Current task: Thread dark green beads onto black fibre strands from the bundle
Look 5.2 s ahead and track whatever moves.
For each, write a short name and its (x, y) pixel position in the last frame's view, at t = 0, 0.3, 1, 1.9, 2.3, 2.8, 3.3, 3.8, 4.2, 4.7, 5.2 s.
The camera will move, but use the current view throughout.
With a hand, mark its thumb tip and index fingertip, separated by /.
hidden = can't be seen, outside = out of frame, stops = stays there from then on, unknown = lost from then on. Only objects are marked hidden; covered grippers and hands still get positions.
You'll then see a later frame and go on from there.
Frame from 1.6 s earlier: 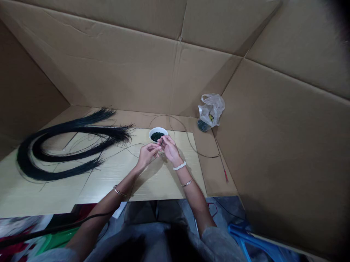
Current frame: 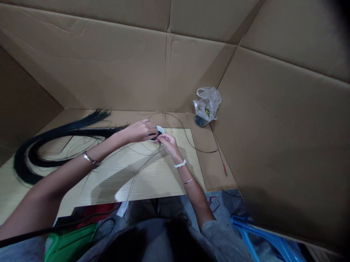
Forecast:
black fibre strand with green beads: (158, 140) (159, 139) (159, 138) (158, 139) (159, 139) (160, 139) (157, 143) (163, 141) (167, 139) (182, 137) (182, 142)
left hand: (157, 136)/(157, 137) (159, 136)/(157, 136) (159, 135)/(158, 138) (158, 136)/(157, 139) (159, 135)/(158, 138) (158, 133)/(157, 134) (152, 128)/(153, 129) (150, 128)/(153, 132) (147, 136)/(149, 138) (159, 144)/(160, 142) (144, 134)/(149, 130)

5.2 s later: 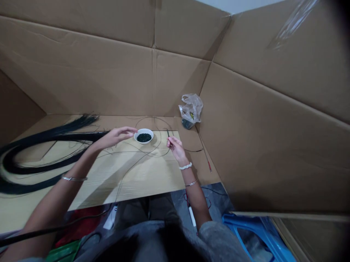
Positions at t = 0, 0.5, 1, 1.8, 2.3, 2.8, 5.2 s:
black fibre strand with green beads: (168, 142) (154, 145) (152, 145) (156, 140) (166, 124) (174, 139) (175, 140)
left hand: (133, 135)/(137, 132) (148, 135)/(152, 139) (149, 139)/(149, 140) (152, 155)/(156, 145) (132, 101)/(129, 102) (157, 115)/(155, 112) unknown
right hand: (169, 138)/(168, 139) (154, 146)/(154, 146) (152, 147)/(152, 147) (157, 131)/(157, 132) (197, 139)/(195, 138) (200, 145)/(199, 147) unknown

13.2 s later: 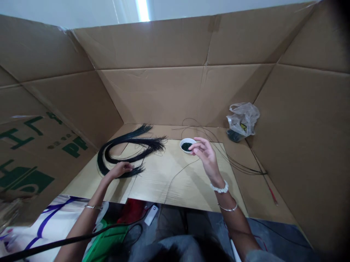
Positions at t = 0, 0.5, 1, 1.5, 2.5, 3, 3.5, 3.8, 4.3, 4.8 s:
thin black fibre strand: (176, 175) (176, 175) (176, 175) (176, 175) (176, 175) (176, 175) (174, 177) (182, 163) (175, 145) (161, 159)
left hand: (134, 169)/(131, 170) (135, 168)/(134, 168) (135, 163)/(133, 165) (139, 158)/(139, 159) (118, 170)/(119, 168) (165, 193)/(159, 194) (174, 179)/(172, 182) (174, 170)/(173, 172) (132, 156)/(130, 156) (107, 162)/(105, 164)
right hand: (194, 149)/(195, 140) (187, 158)/(186, 151) (180, 164)/(179, 157) (137, 157)/(135, 157) (139, 166)/(138, 168) (168, 166)/(166, 164) unknown

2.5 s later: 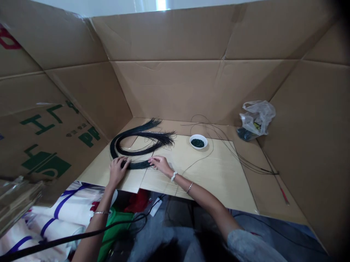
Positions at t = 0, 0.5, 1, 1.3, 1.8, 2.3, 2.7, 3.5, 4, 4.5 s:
thin black fibre strand: (186, 170) (186, 170) (185, 171) (195, 157) (187, 140) (170, 154) (168, 161) stops
thin black fibre strand: hidden hidden hidden hidden hidden hidden hidden (148, 137) (143, 141) (139, 136)
left hand: (130, 161)/(130, 160) (175, 186)/(169, 186) (186, 173)/(182, 176) (186, 164)/(184, 166) (144, 148)/(141, 148) (118, 153)/(116, 154) (138, 144)/(138, 143) (150, 136)/(149, 138) (141, 146)/(141, 142) (135, 149)/(133, 145)
right hand: (150, 159)/(148, 161) (178, 160)/(177, 159) unknown

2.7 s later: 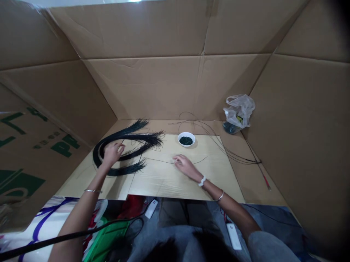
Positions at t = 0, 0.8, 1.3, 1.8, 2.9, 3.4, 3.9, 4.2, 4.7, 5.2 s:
thin black fibre strand: (156, 160) (156, 160) (156, 160) (156, 160) (156, 160) (156, 160) (160, 158) (158, 159) (158, 160) (157, 141)
thin black fibre strand: hidden (133, 140) (128, 144) (119, 141) (222, 174) (236, 186) (223, 191) (220, 195) (212, 193) (204, 191)
left hand: (124, 148)/(124, 148) (135, 139)/(135, 141) (127, 150)/(127, 146) (122, 153)/(120, 149) (122, 145)/(120, 142) (190, 163)/(189, 157) (173, 155)/(172, 151) (176, 162)/(175, 157) (179, 162)/(178, 156) (161, 139)/(159, 139)
right hand: (176, 162)/(173, 159) (147, 152)/(145, 149) (129, 141)/(127, 143) (125, 133)/(121, 136) (244, 112)/(240, 118) (234, 126)/(228, 126) (213, 133)/(206, 133) (207, 135)/(204, 133) unknown

